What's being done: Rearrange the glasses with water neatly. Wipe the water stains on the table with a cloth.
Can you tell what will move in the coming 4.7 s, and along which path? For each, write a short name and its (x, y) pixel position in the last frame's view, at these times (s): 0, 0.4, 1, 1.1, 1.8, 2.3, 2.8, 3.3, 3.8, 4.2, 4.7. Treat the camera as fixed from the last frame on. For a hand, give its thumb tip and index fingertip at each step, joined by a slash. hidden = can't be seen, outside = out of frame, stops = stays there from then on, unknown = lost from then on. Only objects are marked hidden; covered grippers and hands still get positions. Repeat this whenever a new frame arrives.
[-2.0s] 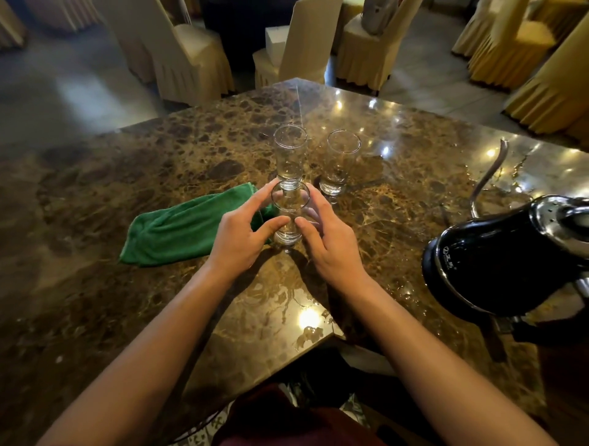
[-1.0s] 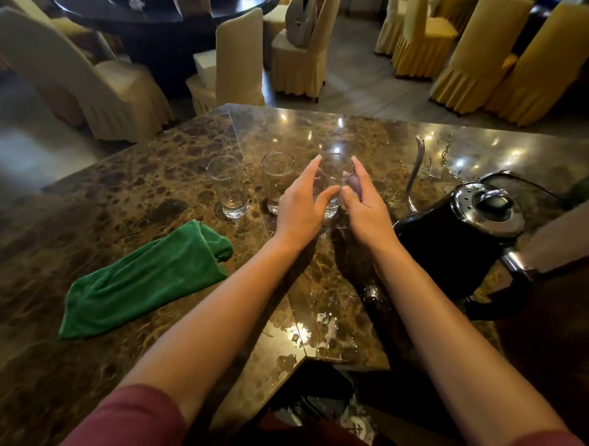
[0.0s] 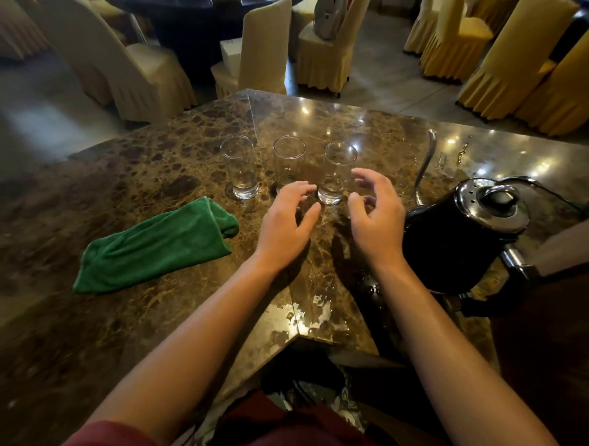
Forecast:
green cloth: (157, 246) (157, 246) (156, 247) (159, 246) (154, 252) (90, 305) (95, 403) outside outside outside outside
left hand: (317, 205)/(314, 187) (223, 257)/(214, 239) (123, 252)/(105, 231) (125, 252)/(106, 231) (114, 265)/(104, 256) (43, 328)/(43, 303) outside/(15, 402) outside outside outside outside
right hand: (355, 193)/(354, 171) (294, 246)/(294, 217) (182, 236)/(187, 201) (180, 232)/(186, 200) (159, 250)/(172, 240) (13, 321)/(8, 270) (13, 364)/(35, 329) outside outside outside outside

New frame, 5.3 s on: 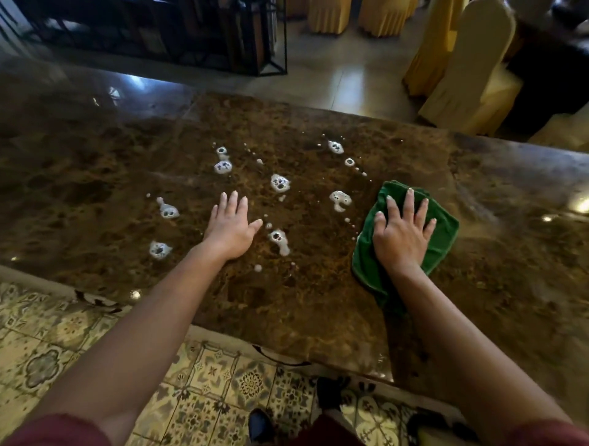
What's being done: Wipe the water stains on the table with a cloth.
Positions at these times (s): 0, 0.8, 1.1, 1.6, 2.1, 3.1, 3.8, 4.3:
green cloth: (400, 241) (359, 177) (346, 163) (356, 227) (323, 149) (320, 221) (309, 214) (301, 188)
right hand: (381, 214)/(392, 198) (334, 163)/(349, 151) (321, 159)/(323, 145) (330, 230)/(339, 203) (304, 148)/(301, 138) (305, 223)/(298, 206) (289, 213)/(286, 193) (281, 179)/(284, 162)

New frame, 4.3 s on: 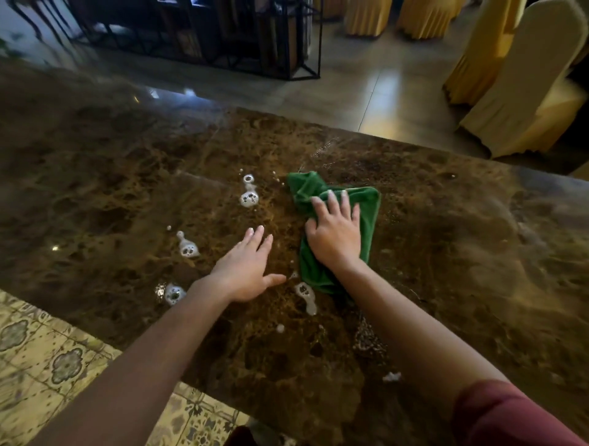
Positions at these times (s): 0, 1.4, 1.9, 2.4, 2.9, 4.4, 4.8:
green cloth: (333, 228) (277, 229) (385, 217) (309, 205) (346, 198) (261, 242) (233, 294)
left hand: (284, 271)/(271, 231) (221, 190)/(213, 177) (229, 194)/(213, 177) (227, 190)/(212, 176) (227, 191)/(213, 176) (206, 192)/(212, 173) (208, 192)/(213, 175)
right hand: (312, 218)/(316, 198) (287, 200)/(272, 193) (382, 193)/(413, 190) (306, 201)/(295, 186) (358, 192)/(348, 170) (253, 242)/(247, 225) (222, 300)/(212, 279)

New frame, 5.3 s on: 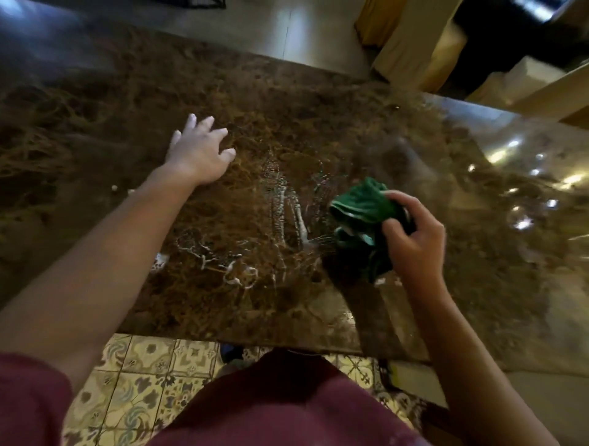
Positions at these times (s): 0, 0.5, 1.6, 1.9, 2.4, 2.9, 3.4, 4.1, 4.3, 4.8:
green cloth: (366, 223) (378, 232) (282, 194) (241, 254) (321, 228) (244, 242) (226, 225) (246, 180) (184, 238) (219, 195)
left hand: (232, 148)/(224, 128) (240, 151)/(224, 126) (217, 144)/(227, 123) (218, 146)/(227, 122) (220, 146)/(226, 121) (221, 146)/(227, 121) (220, 145)/(219, 125) (92, 190)/(73, 171) (78, 187)/(77, 172) (42, 201)/(11, 175)
right hand: (389, 222)/(383, 193) (375, 238)/(388, 210) (282, 192)/(277, 166) (240, 248)/(226, 224) (331, 225)/(324, 203) (256, 234)/(248, 208) (225, 228)/(221, 191) (245, 175)/(237, 147) (186, 234)/(161, 212) (225, 182)/(209, 157)

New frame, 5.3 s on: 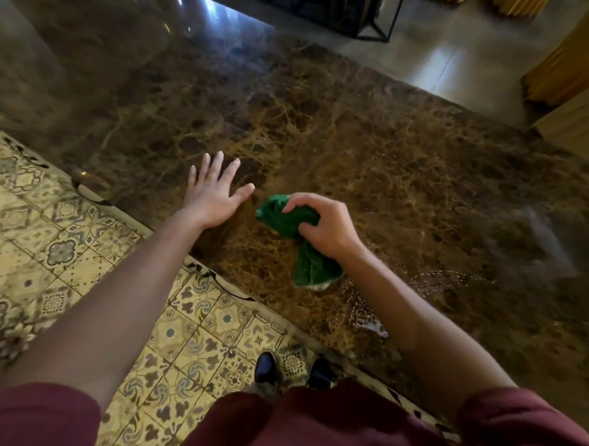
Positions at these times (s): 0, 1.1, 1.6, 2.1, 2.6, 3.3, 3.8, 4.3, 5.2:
green cloth: (302, 239) (282, 250) (362, 284) (461, 290) (404, 291) (354, 311) (304, 295) (360, 242) (366, 278)
left hand: (250, 185)/(235, 160) (232, 180)/(235, 159) (255, 182)/(253, 160) (314, 196)/(316, 172) (314, 195)/(318, 172) (314, 196)/(317, 171) (305, 195)/(316, 172) (298, 191)/(315, 171) (299, 190)/(316, 170)
right hand: (304, 228)/(288, 209) (277, 234)/(255, 223) (380, 271)/(370, 249) (520, 286)/(554, 262) (412, 291)/(419, 257) (349, 350)/(366, 307) (319, 322)/(310, 290) (351, 226)/(354, 224) (342, 303)/(368, 256)

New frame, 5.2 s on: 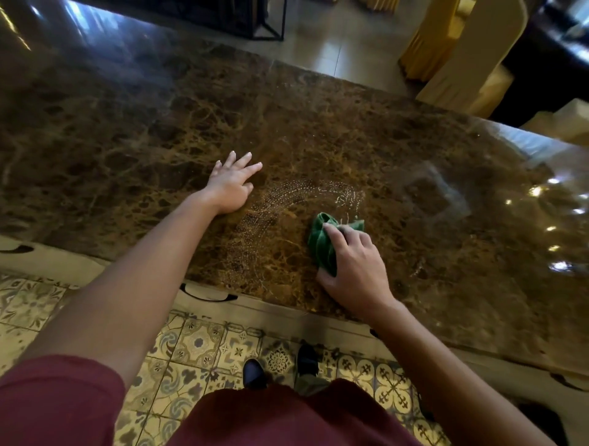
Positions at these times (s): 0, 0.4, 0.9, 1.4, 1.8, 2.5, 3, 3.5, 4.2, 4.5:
green cloth: (330, 242) (392, 197) (299, 216) (386, 232) (396, 218) (281, 230) (384, 225) (444, 212) (330, 227) (356, 225)
left hand: (248, 182)/(258, 160) (249, 182)/(258, 161) (249, 181)/(259, 160) (249, 180)/(259, 161) (248, 182)/(257, 162) (248, 180)/(258, 161) (257, 176)/(261, 160) (296, 162)/(291, 146) (244, 150)/(242, 145) (239, 156)/(236, 147)
right hand: (316, 269)/(327, 222) (385, 199)/(409, 175) (288, 228)/(281, 205) (393, 214)/(391, 194) (379, 223)/(395, 204) (285, 251)/(275, 242) (400, 209)/(407, 197) (454, 198)/(470, 183) (322, 216)/(310, 206) (366, 202)/(359, 189)

